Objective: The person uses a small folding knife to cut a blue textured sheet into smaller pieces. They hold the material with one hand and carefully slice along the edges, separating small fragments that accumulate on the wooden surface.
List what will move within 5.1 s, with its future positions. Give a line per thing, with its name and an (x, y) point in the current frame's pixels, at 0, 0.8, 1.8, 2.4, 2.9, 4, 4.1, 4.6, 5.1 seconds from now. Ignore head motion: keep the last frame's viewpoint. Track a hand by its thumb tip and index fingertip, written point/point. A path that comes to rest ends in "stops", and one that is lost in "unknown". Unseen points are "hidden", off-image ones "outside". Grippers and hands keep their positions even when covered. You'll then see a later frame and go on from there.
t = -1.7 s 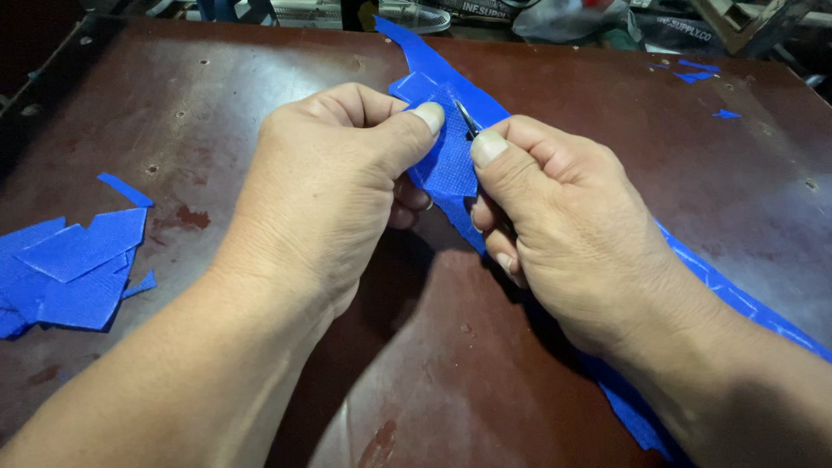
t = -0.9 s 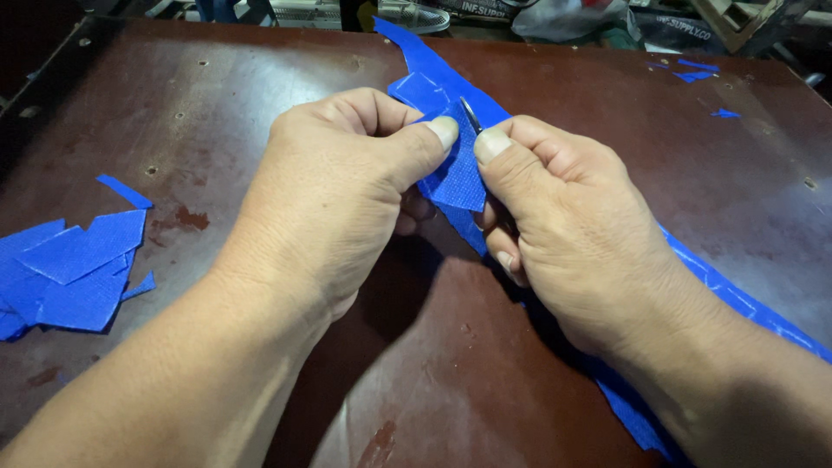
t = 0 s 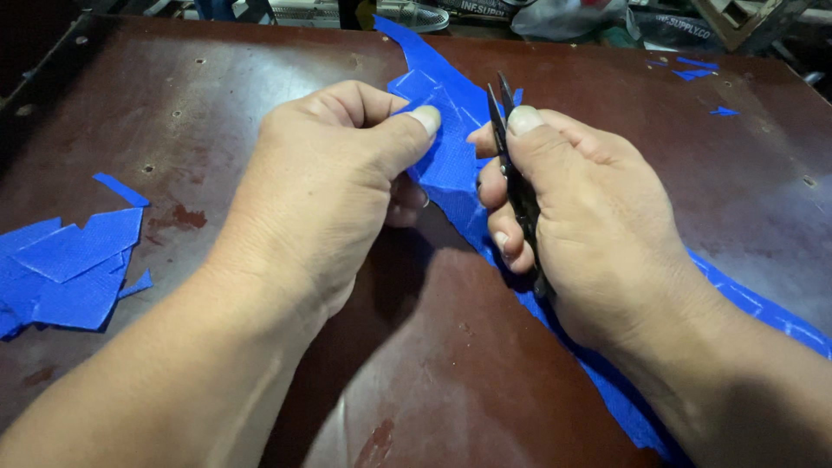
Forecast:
small blue fabric piece: (445, 146) (444, 148) (447, 153) (438, 148) (456, 154) (424, 110) stops
black thread snips: (517, 179) (477, 141) (479, 141) (527, 184) (538, 157) (495, 184) stops
left hand: (432, 109)/(417, 139) (438, 104)/(420, 142) (440, 109)/(422, 147) (427, 152)/(449, 122) (457, 121)/(441, 121) (413, 97)/(397, 127) stops
right hand: (519, 110)/(477, 144) (477, 131)/(479, 197) (479, 131)/(481, 198) (500, 109)/(480, 132) (478, 160)/(504, 141) (483, 132)/(450, 167) (482, 132)/(449, 169) (481, 134)/(451, 170) (481, 142)/(453, 173)

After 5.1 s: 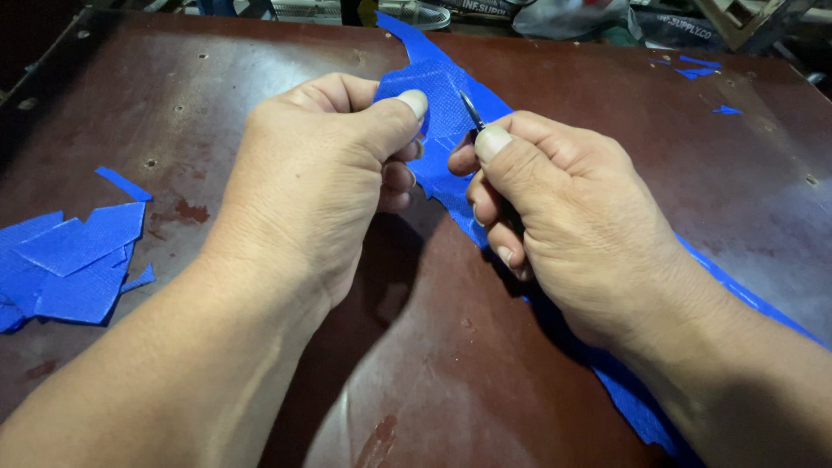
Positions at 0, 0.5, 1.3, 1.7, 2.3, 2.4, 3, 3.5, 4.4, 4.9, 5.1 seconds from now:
small blue fabric piece: (432, 109) (432, 109) (446, 117) (449, 121) (453, 126) (453, 124) (409, 114) (417, 109) (422, 112) stops
black thread snips: (499, 187) (499, 187) (503, 185) (503, 185) (494, 129) (495, 125) (514, 188) (497, 197) stops
left hand: (421, 98)/(405, 122) (424, 97)/(401, 123) (448, 111)/(415, 135) (448, 116)/(426, 141) (456, 126)/(438, 149) (454, 123)/(430, 147) (419, 107)/(406, 116) (426, 94)/(411, 129) (429, 90)/(413, 134) (424, 78)/(390, 143) (426, 84)/(390, 147)
right hand: (485, 138)/(457, 169) (483, 136)/(457, 168) (488, 127)/(484, 196) (487, 125)/(487, 198) (488, 127)/(489, 187) (493, 124)/(494, 184) (504, 122)/(465, 143) (482, 131)/(449, 174) stops

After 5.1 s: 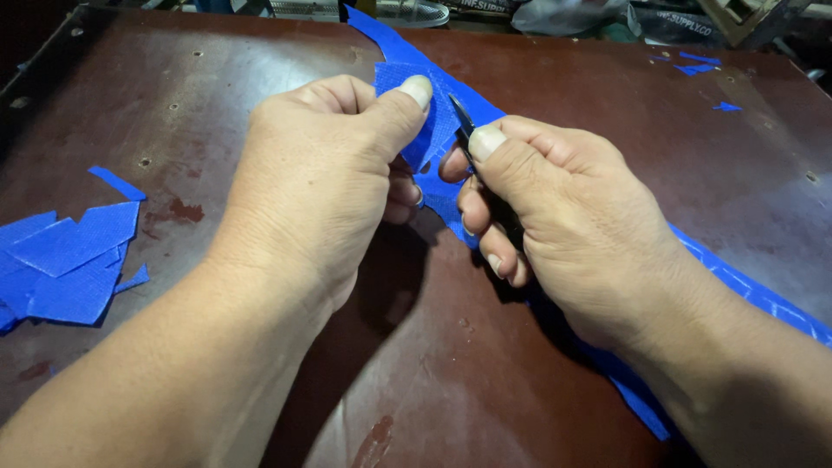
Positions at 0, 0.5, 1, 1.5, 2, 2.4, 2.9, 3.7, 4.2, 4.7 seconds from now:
small blue fabric piece: (419, 112) (420, 115) (421, 112) (434, 123) (432, 118) (438, 125) (436, 120) (445, 126) (446, 127) (456, 136)
black thread snips: (493, 195) (493, 198) (492, 196) (491, 189) (478, 126) (481, 125) (481, 120) (496, 186) (496, 187) (490, 120)
left hand: (421, 80)/(384, 144) (425, 82)/(385, 144) (426, 79)/(392, 142) (443, 92)/(418, 147) (439, 94)/(410, 150) (432, 89)/(414, 127) (438, 90)/(405, 133) (447, 101)/(419, 144) (450, 103)/(419, 143) (462, 112)/(436, 157)
right hand: (477, 133)/(449, 177) (479, 132)/(450, 178) (474, 135)/(452, 178) (477, 129)/(483, 204) (481, 129)/(483, 198) (482, 130)/(478, 186) (480, 125)/(485, 199) (481, 124)/(481, 203) (481, 125)/(483, 198) (483, 121)/(489, 191)

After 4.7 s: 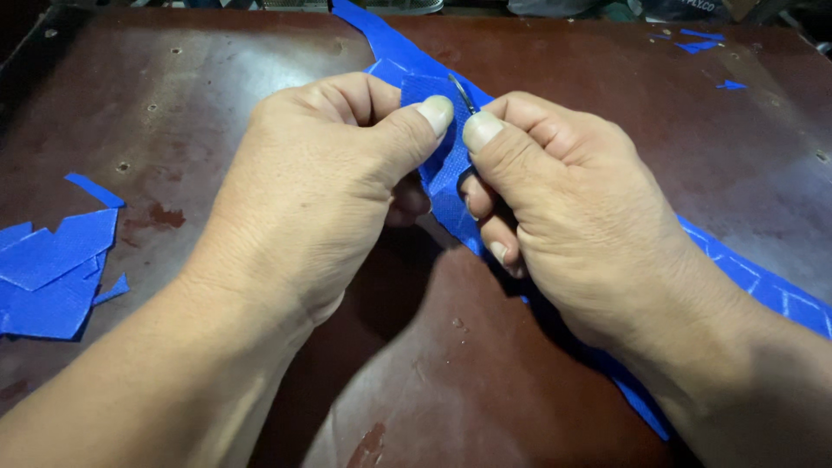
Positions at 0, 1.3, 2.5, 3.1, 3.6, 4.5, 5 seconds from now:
small blue fabric piece: (439, 130) (391, 109) (392, 105) (390, 107) (393, 109) (398, 106) (405, 113)
black thread snips: (474, 112) (480, 193) (481, 192) (495, 198) (478, 198) (453, 135) (454, 133)
left hand: (446, 104)/(418, 154) (416, 113)/(396, 93) (404, 95)/(388, 90) outside/(390, 67) (415, 115)/(397, 79) (418, 122)/(402, 67) (429, 126)/(409, 73)
right hand: (468, 113)/(477, 188) (461, 123)/(437, 170) (462, 125)/(435, 169) (475, 115)/(440, 155) (456, 135)/(434, 175) (455, 139)/(440, 181) (454, 134)/(460, 194)

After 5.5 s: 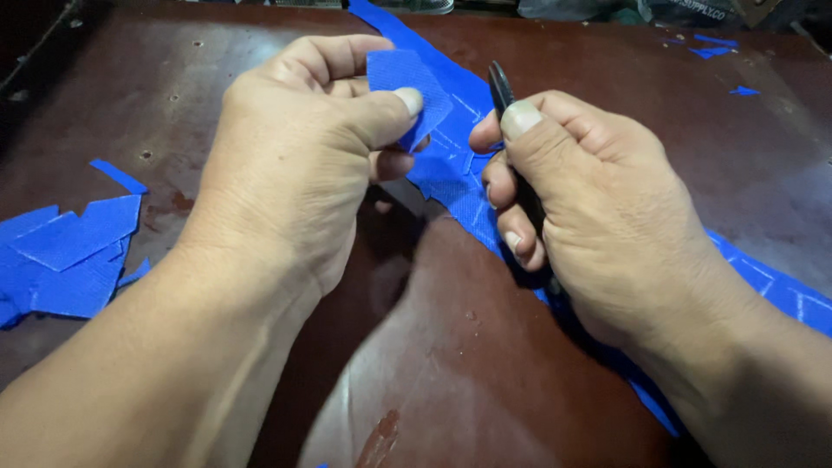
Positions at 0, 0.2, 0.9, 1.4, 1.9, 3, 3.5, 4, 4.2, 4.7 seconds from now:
small blue fabric piece: (408, 95) (391, 77) (304, 181) (315, 220) (285, 179) (226, 142) (262, 128) (321, 90) (283, 55) (330, 92)
black thread snips: (523, 179) (525, 181) (521, 159) (524, 177) (545, 132) (523, 147) (500, 154) (476, 143) (496, 189) (454, 191)
left hand: (413, 96)/(392, 53) (367, 67)/(367, 40) (311, 204)/(275, 117) (314, 245)/(297, 143) (278, 202)/(274, 104) (248, 136)/(204, 113) (249, 155)/(262, 107) (331, 118)/(299, 82) (301, 77)/(256, 73) (336, 92)/(322, 91)
right hand: (510, 107)/(476, 146) (520, 100)/(473, 136) (497, 155)/(476, 148) (506, 195)/(477, 179) (528, 139)/(485, 140) (513, 127)/(466, 142) (495, 146)/(447, 157) (458, 150)/(447, 87) (485, 104)/(447, 111) (441, 96)/(380, 133)

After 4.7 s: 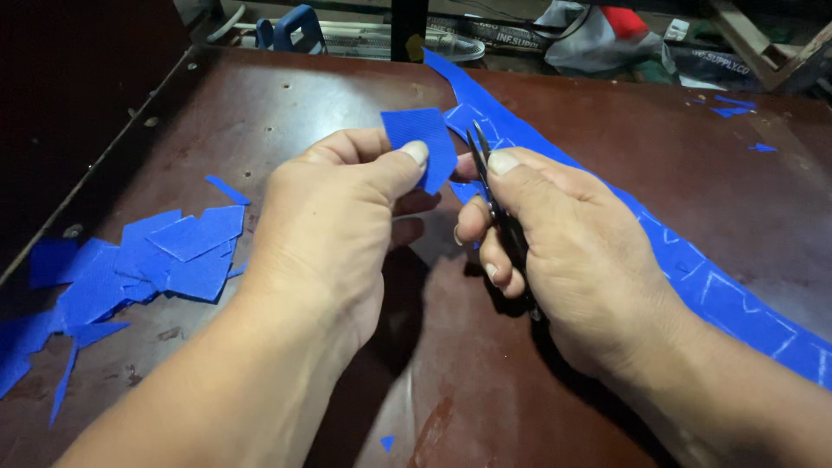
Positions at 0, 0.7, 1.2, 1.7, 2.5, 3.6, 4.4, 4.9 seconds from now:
small blue fabric piece: (421, 147) (445, 168) (449, 169) (448, 174) (418, 158) (208, 230) (185, 261) (170, 282)
black thread snips: (504, 221) (490, 210) (494, 207) (494, 209) (517, 221) (486, 230) (505, 233) (591, 166)
left hand: (425, 147)/(416, 146) (443, 144)/(434, 182) (445, 145)/(442, 182) (441, 145)/(436, 194) (397, 140)/(399, 166) (199, 238)/(197, 214) (274, 286)/(254, 223) (560, 323)/(520, 280)
right hand: (501, 154)/(450, 176) (479, 163)/(486, 221) (485, 158)/(485, 224) (481, 159)/(483, 227) (515, 149)/(474, 181) (477, 183)/(444, 187) (487, 184)/(451, 193) (583, 184)/(558, 162)

